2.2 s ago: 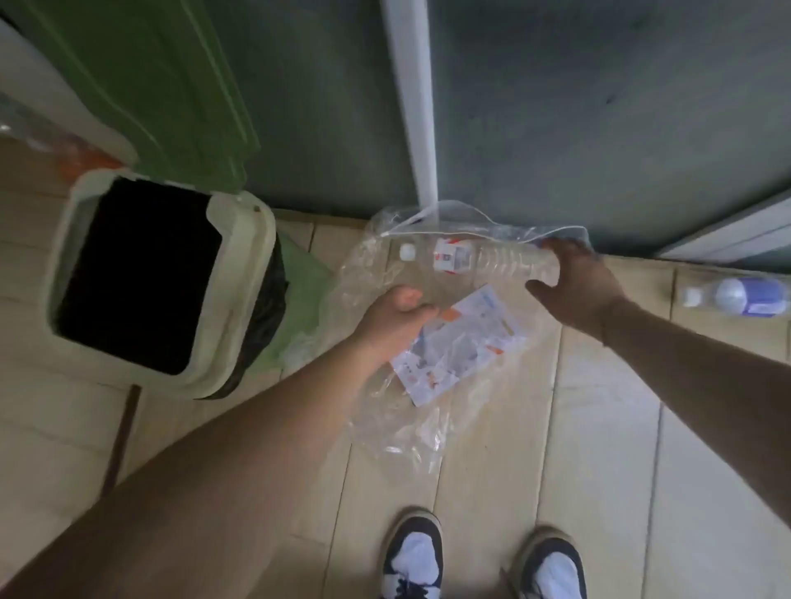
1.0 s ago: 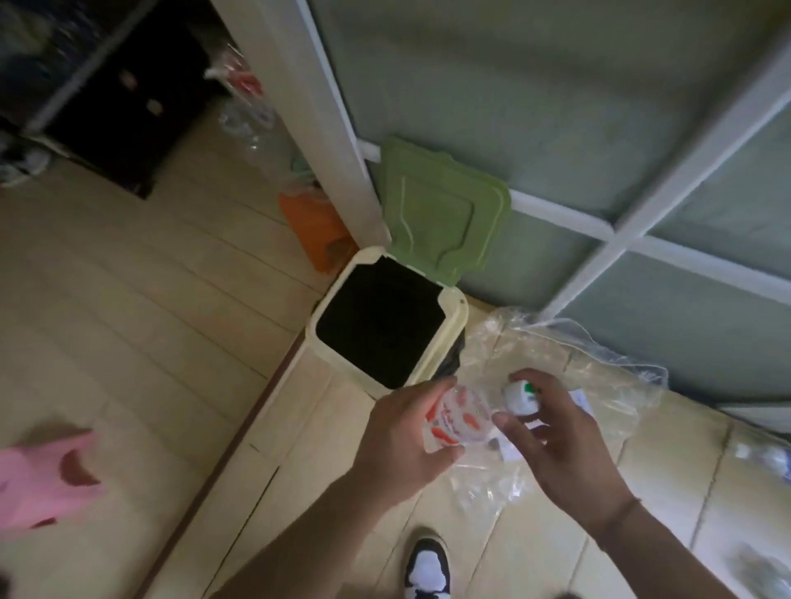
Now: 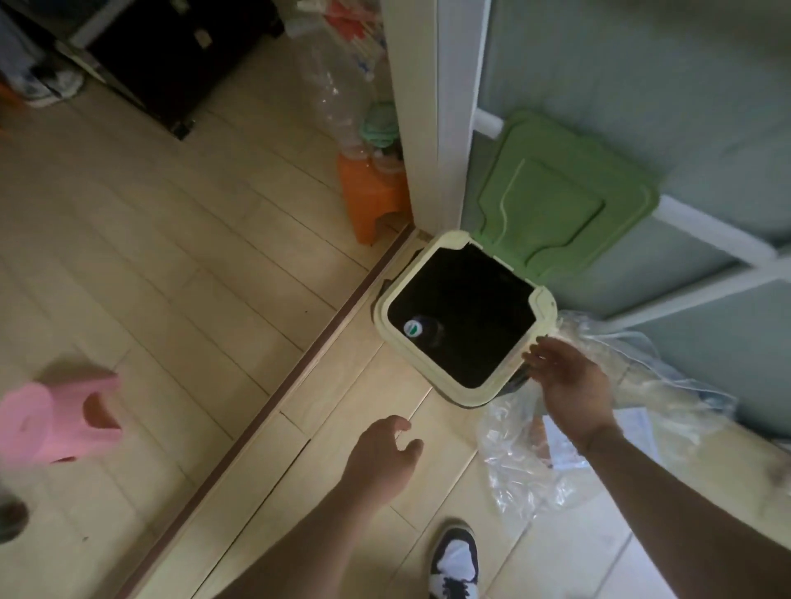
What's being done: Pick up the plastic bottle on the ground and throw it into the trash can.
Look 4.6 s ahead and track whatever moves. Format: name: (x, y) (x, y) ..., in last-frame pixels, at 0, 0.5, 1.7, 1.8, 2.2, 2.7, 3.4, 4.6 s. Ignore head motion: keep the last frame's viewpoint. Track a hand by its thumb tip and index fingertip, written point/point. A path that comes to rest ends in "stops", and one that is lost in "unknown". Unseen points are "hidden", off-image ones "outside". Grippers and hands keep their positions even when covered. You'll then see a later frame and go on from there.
red-capped bottle with red label: hidden hidden outside outside outside outside (544, 389) (566, 474)
left hand: (420, 437)/(412, 421) (616, 594)/(594, 549) outside outside outside outside (448, 440)/(438, 381) outside
right hand: (543, 370)/(534, 348) outside outside outside outside outside (583, 395)/(620, 406) outside

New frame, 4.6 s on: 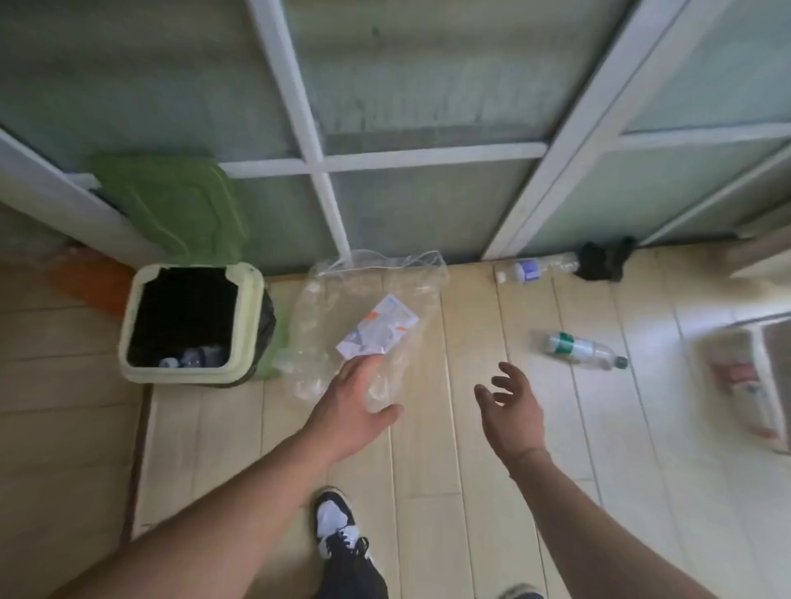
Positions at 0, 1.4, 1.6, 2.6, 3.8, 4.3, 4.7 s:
clear bottle with large white label: outside outside outside outside outside outside (132, 302)
left hand: (401, 406)/(385, 354) outside outside outside outside outside (106, 344)/(115, 342)
right hand: (479, 388)/(495, 367) outside outside outside (103, 570)/(151, 578) (109, 321)/(122, 322) (186, 324)/(201, 326)

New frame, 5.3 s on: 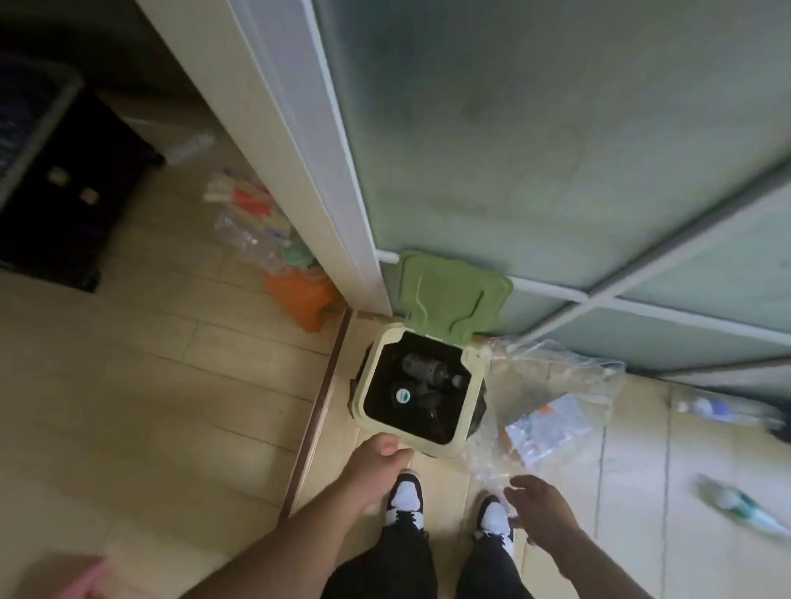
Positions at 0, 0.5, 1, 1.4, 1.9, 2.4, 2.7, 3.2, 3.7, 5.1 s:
red-capped bottle with red label: outside outside outside outside outside outside outside outside outside (527, 455)
left hand: (414, 448)/(405, 437) outside outside outside outside outside outside outside outside (493, 510)/(443, 496)
right hand: (507, 494)/(505, 488) outside unknown

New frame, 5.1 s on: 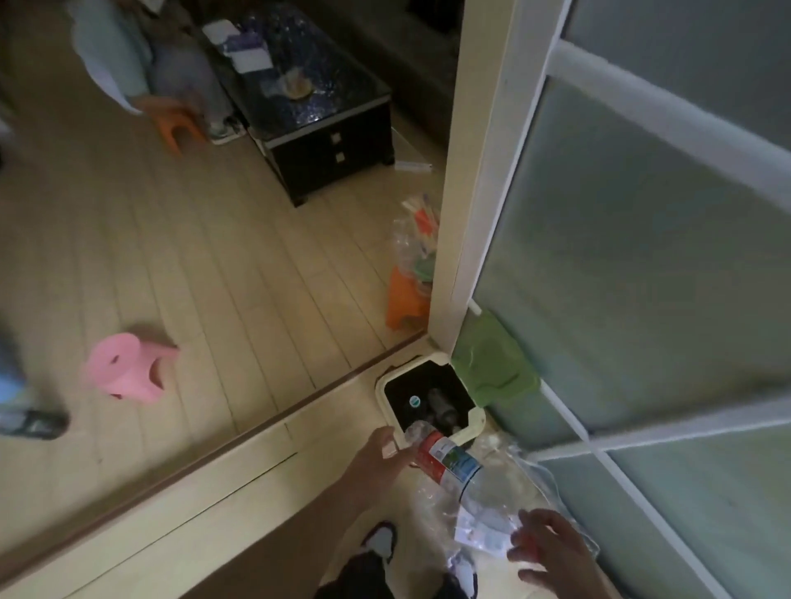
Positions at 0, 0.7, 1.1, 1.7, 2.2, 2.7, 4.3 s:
red-capped bottle with red label: (460, 475) (405, 398) stops
left hand: (419, 445)/(398, 431) (405, 428)/(396, 424) (417, 458)/(409, 449) outside unknown
right hand: (515, 519)/(519, 528) (439, 469)/(444, 474) (487, 519)/(488, 516) unknown

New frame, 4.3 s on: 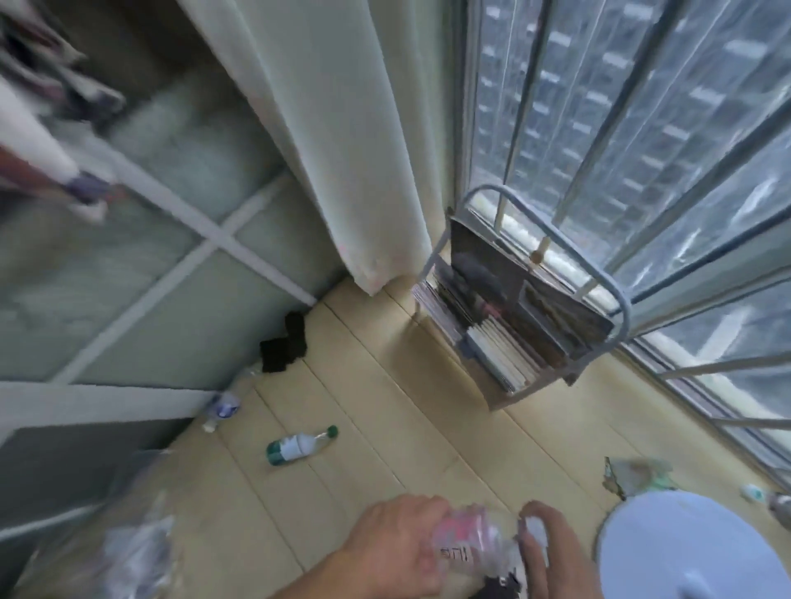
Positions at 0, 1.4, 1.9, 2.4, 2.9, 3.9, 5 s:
clear bottle with pink label: (475, 541) outside outside outside stops
green-capped bottle with green label: (299, 446) (299, 446) (299, 446) (299, 446) (299, 446) (299, 446) outside
left hand: (444, 558)/(447, 520) outside outside outside outside (233, 500)/(231, 487) outside
right hand: (533, 530)/(520, 516) outside outside outside outside (283, 492)/(301, 452) outside

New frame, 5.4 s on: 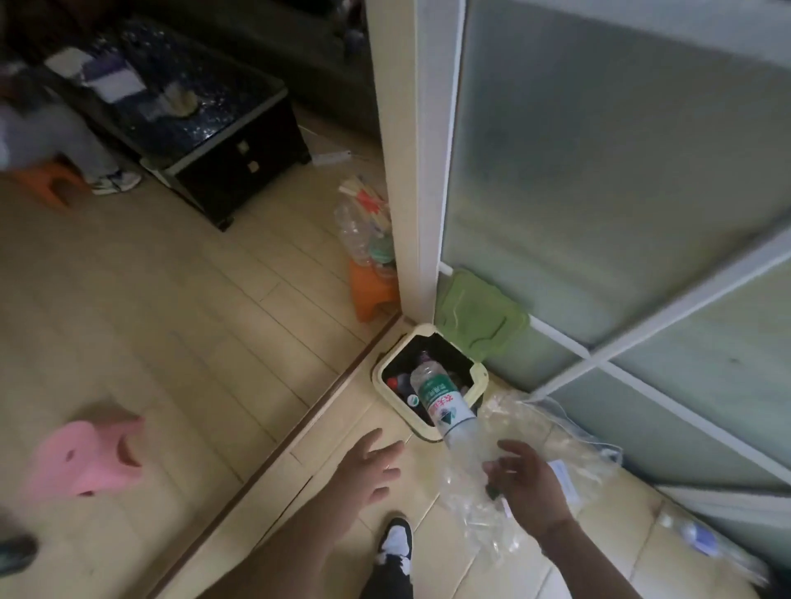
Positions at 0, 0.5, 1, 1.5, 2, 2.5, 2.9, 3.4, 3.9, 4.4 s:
green-capped bottle with green label: (450, 414) (427, 374) stops
white-capped bottle with blue label: (709, 543) (709, 543) (709, 543) (709, 543) (676, 553) (672, 573) (494, 486) (446, 379) (415, 356) (420, 360)
left hand: (403, 450)/(386, 434) (370, 429)/(367, 430) (616, 516)/(599, 511) (702, 564)/(678, 554) (619, 560)/(600, 547) outside/(637, 578) (452, 496)/(460, 421) (376, 437)/(372, 401) (383, 426)/(380, 407) (406, 412)/(399, 375)
right hand: (485, 473)/(495, 457) (466, 474)/(490, 466) outside outside (670, 567)/(680, 550) (683, 572)/(667, 549) (525, 505)/(527, 489) (441, 411)/(462, 424) (424, 405)/(431, 398) (423, 379)/(428, 364)

